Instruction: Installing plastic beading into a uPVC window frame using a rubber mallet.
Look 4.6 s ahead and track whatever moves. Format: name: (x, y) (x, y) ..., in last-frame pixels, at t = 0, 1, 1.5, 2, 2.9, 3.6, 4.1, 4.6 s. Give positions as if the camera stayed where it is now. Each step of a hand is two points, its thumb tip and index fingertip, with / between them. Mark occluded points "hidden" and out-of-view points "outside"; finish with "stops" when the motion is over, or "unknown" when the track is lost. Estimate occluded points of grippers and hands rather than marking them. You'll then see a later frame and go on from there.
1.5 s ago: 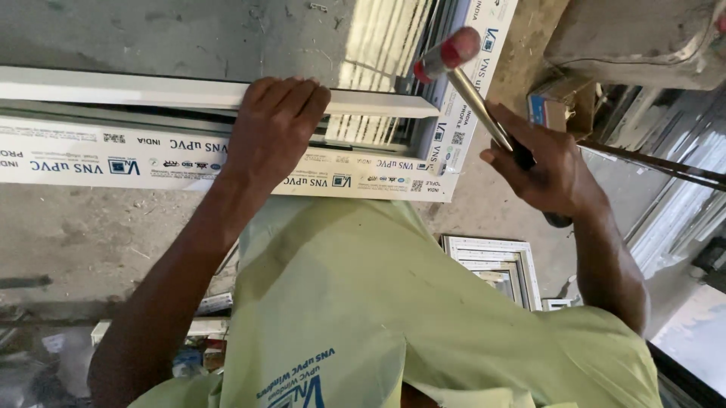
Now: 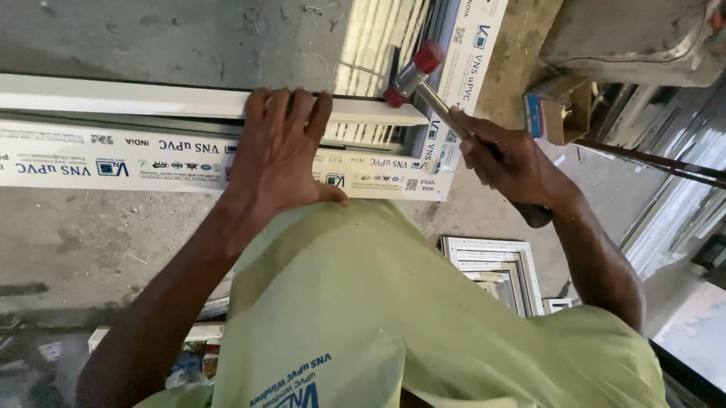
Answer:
red-tipped mallet with black grip: (459, 130) (453, 135) (444, 181) (450, 189) (335, 178) outside outside outside
white plastic beading strip: (210, 102) (194, 129) (205, 129) (229, 138) (121, 147) (1, 123) outside (11, 119)
left hand: (348, 207)/(316, 93) (321, 199)/(311, 132) (346, 178)/(316, 117) (341, 175)/(304, 131) (194, 205)/(98, 114) (116, 208)/(2, 80) (92, 216)/outside (95, 198)/(9, 131)
right hand: (466, 150)/(455, 112) (479, 156)/(447, 121) (458, 201)/(447, 169) (469, 208)/(459, 187) (365, 211)/(336, 158) outside outside outside

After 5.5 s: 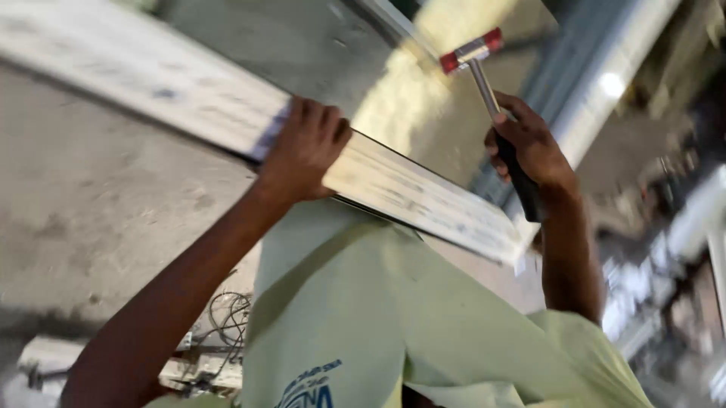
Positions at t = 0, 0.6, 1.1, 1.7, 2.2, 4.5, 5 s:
red-tipped mallet with black grip: (495, 113) (566, 214) (588, 199) (561, 220) (558, 218) (577, 236) (486, 208)
white plastic beading strip: (267, 100) (300, 162) (322, 142) (356, 146) (366, 149) (329, 107) (329, 107)
left hand: (337, 194)/(343, 127) (506, 228)/(494, 192) (492, 199)/(492, 191) (489, 221)/(487, 198) (489, 224)/(480, 199) (426, 220)/(420, 162) (375, 199)/(360, 127)
right hand: (497, 115)/(489, 99) (583, 231)/(565, 228) (594, 199)/(588, 212) (578, 211)/(591, 238) (566, 224)/(588, 247) (585, 233)/(567, 240) (502, 216)/(502, 233)

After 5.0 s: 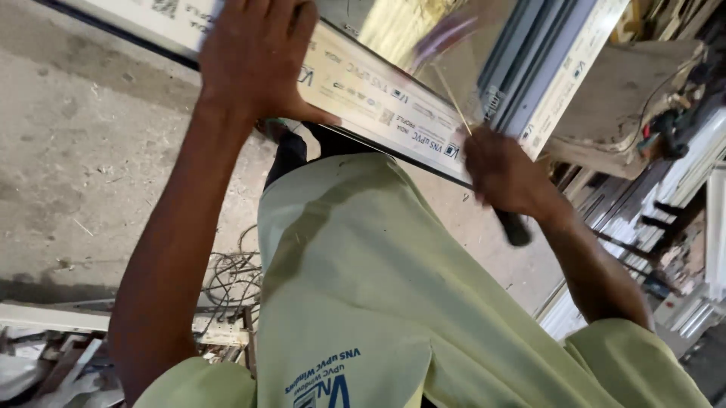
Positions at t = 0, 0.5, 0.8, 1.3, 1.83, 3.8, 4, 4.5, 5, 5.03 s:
red-tipped mallet with black grip: (467, 127) (388, 88) outside outside outside outside outside outside outside outside
right hand: (486, 134)/(486, 158) (393, 100)/(412, 142) outside/(440, 1) outside outside/(129, 5) outside outside outside outside outside

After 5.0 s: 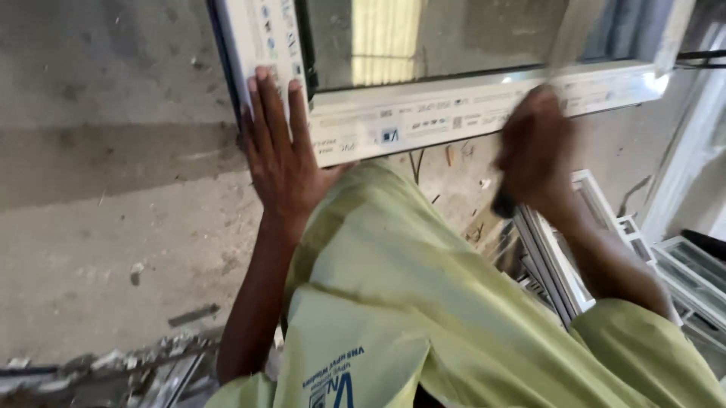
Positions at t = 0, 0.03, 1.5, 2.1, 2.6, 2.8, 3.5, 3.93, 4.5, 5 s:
red-tipped mallet with black grip: (556, 79) (501, 83) (396, 139) (360, 71) (341, 13) outside hidden hidden outside outside
left hand: (370, 160)/(293, 90) (367, 155)/(289, 87) (320, 161)/(238, 104) (219, 48)/(190, 11) outside outside unknown
right hand: (474, 179)/(462, 161) (463, 176)/(456, 162) (394, 153)/(415, 166) (333, 102)/(358, 125) (289, 24)/(300, 59) outside outside unknown

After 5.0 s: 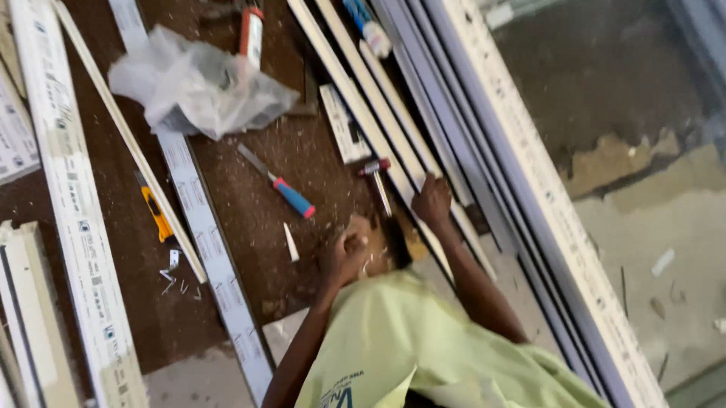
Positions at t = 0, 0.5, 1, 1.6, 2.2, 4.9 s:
white plastic beading strip: (372, 91) (379, 93) (257, 131) (241, 221) (221, 237) (582, 27)
shorter white beading strip: (425, 156) (425, 156) (425, 156) (425, 156) (424, 162) (433, 221)
left hand: (365, 241)/(357, 232) (340, 241)/(336, 235) (309, 185)/(328, 172) (198, 226)/(224, 210) (151, 243)/(185, 237) (401, 211)/(387, 210)
right hand: (420, 192)/(431, 173) (409, 212)/(425, 191) (397, 257)/(411, 242) (379, 255)/(388, 231) (457, 237)/(478, 220) (601, 20)/(610, 16)

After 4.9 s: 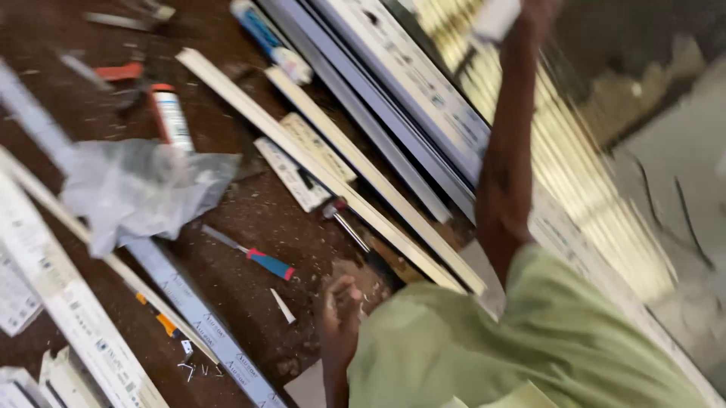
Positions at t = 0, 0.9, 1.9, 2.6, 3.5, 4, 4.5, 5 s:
white plastic beading strip: (497, 20) outside (187, 407) hidden hidden hidden hidden (323, 300)
chisel with blue and pink handle: (252, 255) (252, 255) (302, 293) (352, 364) (363, 352) (357, 357) (342, 347) (357, 332)
left hand: (353, 291)/(346, 281) outside (167, 391)/(177, 377) unknown
right hand: outside (359, 297)/(358, 285) (323, 309)/(309, 280) (376, 372)/(376, 352) (383, 357)/(392, 338) (382, 362)/(385, 344) (365, 349)/(373, 334) (384, 342)/(392, 334)

